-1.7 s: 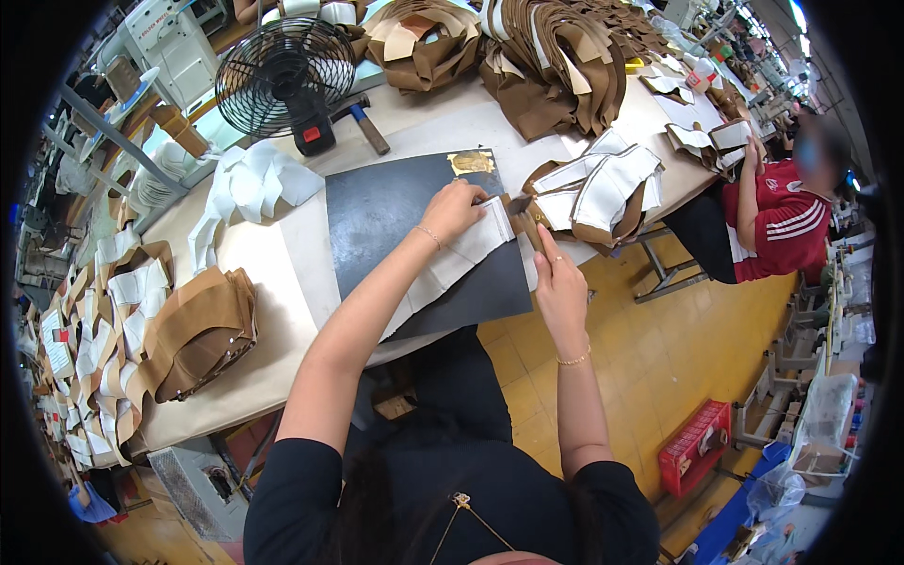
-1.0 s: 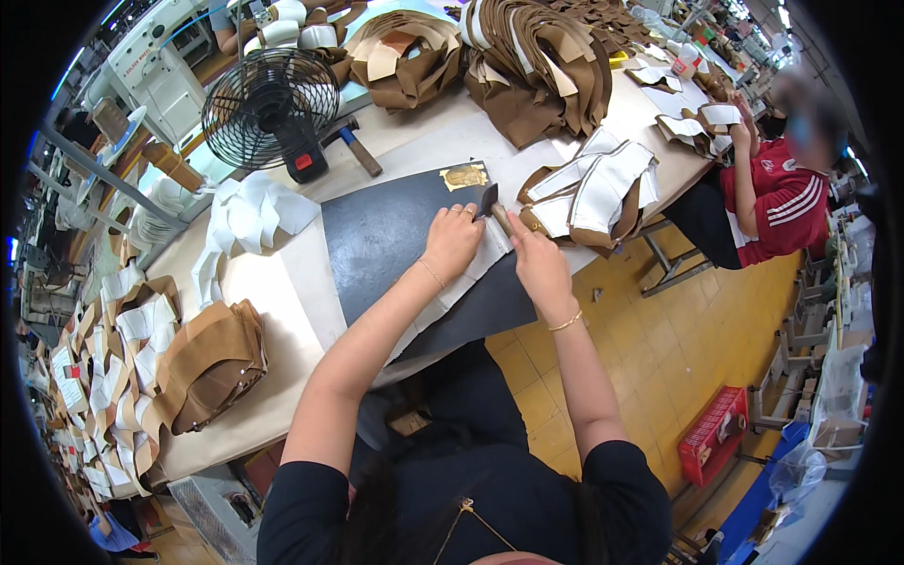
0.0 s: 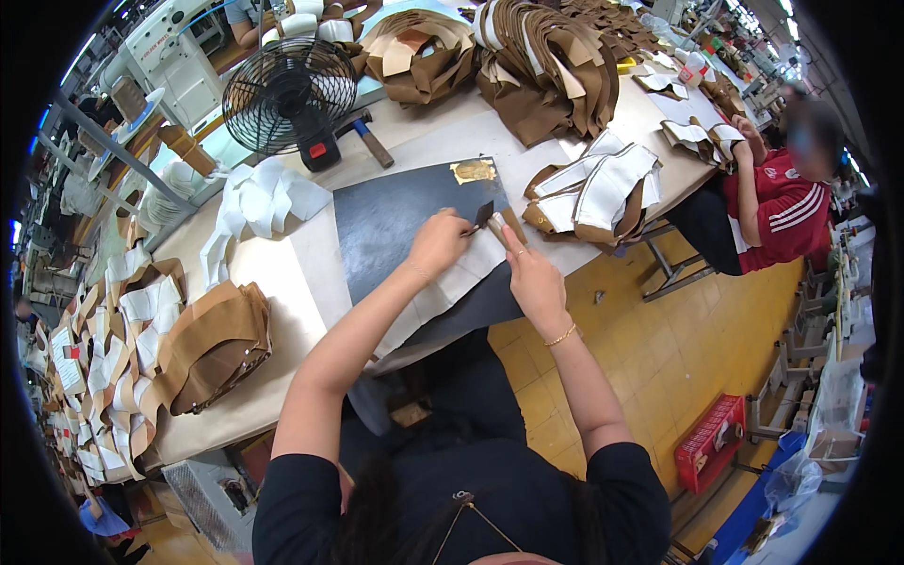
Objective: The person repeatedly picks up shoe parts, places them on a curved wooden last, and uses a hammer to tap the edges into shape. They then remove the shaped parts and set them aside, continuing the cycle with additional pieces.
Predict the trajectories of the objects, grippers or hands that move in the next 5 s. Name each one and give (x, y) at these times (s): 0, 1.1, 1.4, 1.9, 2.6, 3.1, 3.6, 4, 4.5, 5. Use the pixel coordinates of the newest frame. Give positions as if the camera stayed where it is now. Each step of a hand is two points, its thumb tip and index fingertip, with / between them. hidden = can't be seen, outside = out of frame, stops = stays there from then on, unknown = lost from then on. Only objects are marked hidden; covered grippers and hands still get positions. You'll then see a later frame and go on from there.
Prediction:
wooden-handled hammer: (506, 237) (495, 254) (497, 239) (485, 260) (481, 269) (483, 256) (469, 279) (462, 274) (454, 285) (447, 293)
long brown strip with white lining: (452, 282) (444, 289) (445, 289) (440, 291) (437, 297) (435, 295) (439, 299) (434, 301) (429, 307) (423, 312)
left hand: (467, 239)/(468, 232) (454, 251)/(451, 242) (451, 257)/(445, 256) (441, 258)/(440, 256) (434, 266)/(435, 263) (435, 277)/(435, 269) (432, 286)/(430, 278) (423, 290)/(422, 291) (416, 300)/(415, 293) (412, 306)/(408, 305)
right hand: (510, 251)/(505, 224) (502, 268)/(495, 240) (501, 258)/(494, 227) (495, 273)/(484, 244) (490, 280)/(478, 251) (483, 277)/(474, 248) (479, 290)/(466, 263) (471, 288)/(456, 259) (467, 298)/(452, 269) (458, 307)/(443, 277)

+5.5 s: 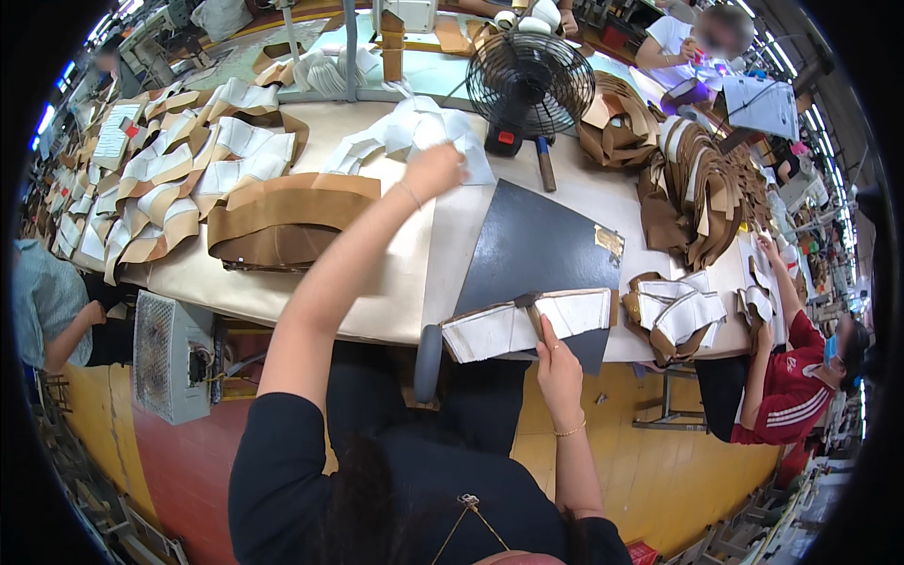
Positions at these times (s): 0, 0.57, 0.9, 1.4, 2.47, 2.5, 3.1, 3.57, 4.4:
wooden-handled hammer: (541, 332) (559, 298) (542, 243) (548, 247) stops
small white reinforcement piece: hidden hidden hidden hidden (439, 350) (441, 338) (460, 210) (462, 235) (462, 235)
small white reinforcement piece: hidden hidden hidden hidden hidden hidden (422, 293) (425, 292) (415, 205)
small white reinforcement piece: hidden hidden hidden hidden hidden hidden (367, 329) (369, 321) (341, 322)
left hand: (461, 178)/(453, 168) (354, 136)/(336, 134) (343, 132)/(323, 123) (339, 125)/(318, 110) (432, 371)/(429, 338) (433, 377)/(431, 337) (380, 320)/(370, 281) (391, 319)/(371, 276) (328, 290)/(346, 277)
right hand: (540, 344)/(545, 315) (551, 303)/(556, 279) (518, 238)/(525, 211) (387, 157)/(386, 128) (449, 335)/(443, 318) (459, 322)/(455, 309) (468, 223)/(495, 190) (443, 262)/(450, 263) (408, 212)/(420, 201)

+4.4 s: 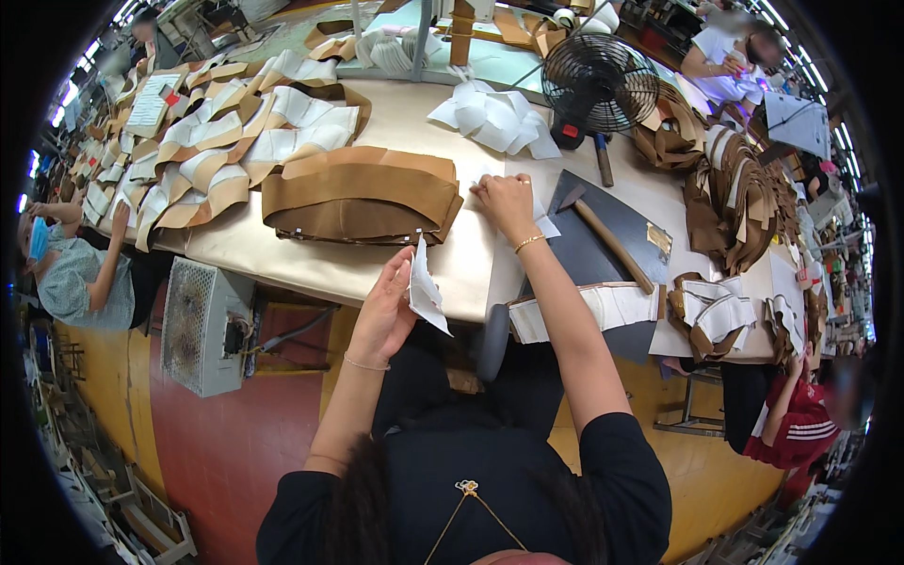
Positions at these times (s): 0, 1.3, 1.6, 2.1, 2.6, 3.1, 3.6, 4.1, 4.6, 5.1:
wooden-handled hammer: (607, 239) (607, 239) (607, 239) (607, 239) (607, 239) (607, 239) (625, 233) (607, 316) (599, 308) (606, 314)
small white reinforcement piece: (427, 287) (493, 226) (506, 231) (495, 223) (493, 248) stops
small white reinforcement piece: (422, 291) (447, 288) (439, 285) (154, 295) (188, 280) (192, 285) stops
left hand: (398, 262)/(414, 250) (416, 278)/(415, 259) (415, 288)/(420, 281) (159, 297)/(138, 305) (189, 278)/(170, 292) (152, 282)/(142, 294) (518, 270)/(522, 251) (556, 301)/(554, 294) (545, 302)/(544, 297) (564, 291)/(562, 286)
right hand: (471, 193)/(483, 183) (512, 242)/(507, 242) (538, 239)/(529, 240) (495, 248)/(499, 244) (475, 278)/(488, 266) (559, 269)/(568, 256) (608, 220)/(615, 218) (602, 322)/(607, 299) (594, 319)/(601, 293) (607, 319)/(612, 295)

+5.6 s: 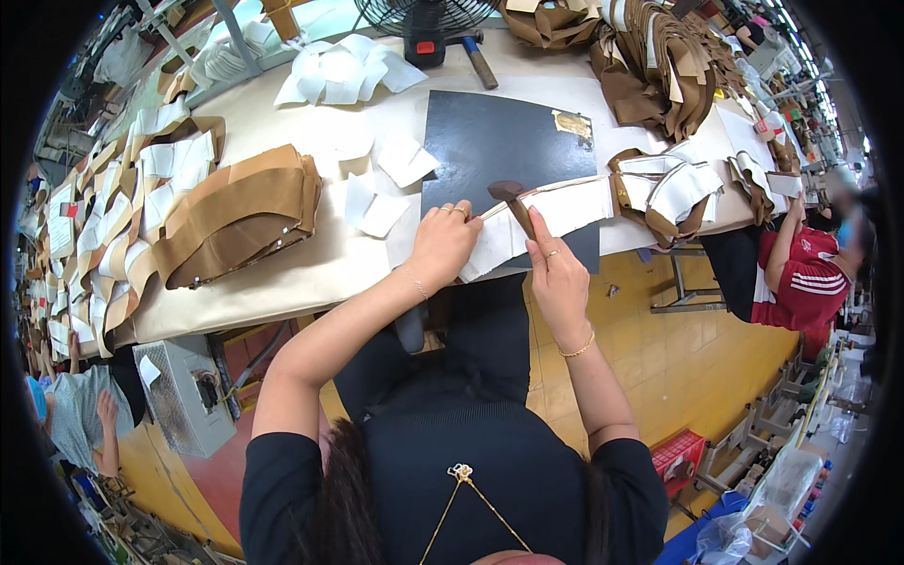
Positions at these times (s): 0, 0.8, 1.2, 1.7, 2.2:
wooden-handled hammer: (530, 227) (511, 248) (501, 260) (497, 263) (488, 271)
left hand: (475, 227)/(476, 222) (457, 248)/(458, 237) (448, 252)/(451, 243) (447, 260)/(443, 255) (446, 258)/(437, 258)
right hand: (526, 245)/(524, 214) (514, 258)/(508, 226) (506, 264)/(499, 233) (500, 268)/(490, 238) (490, 272)/(478, 243)

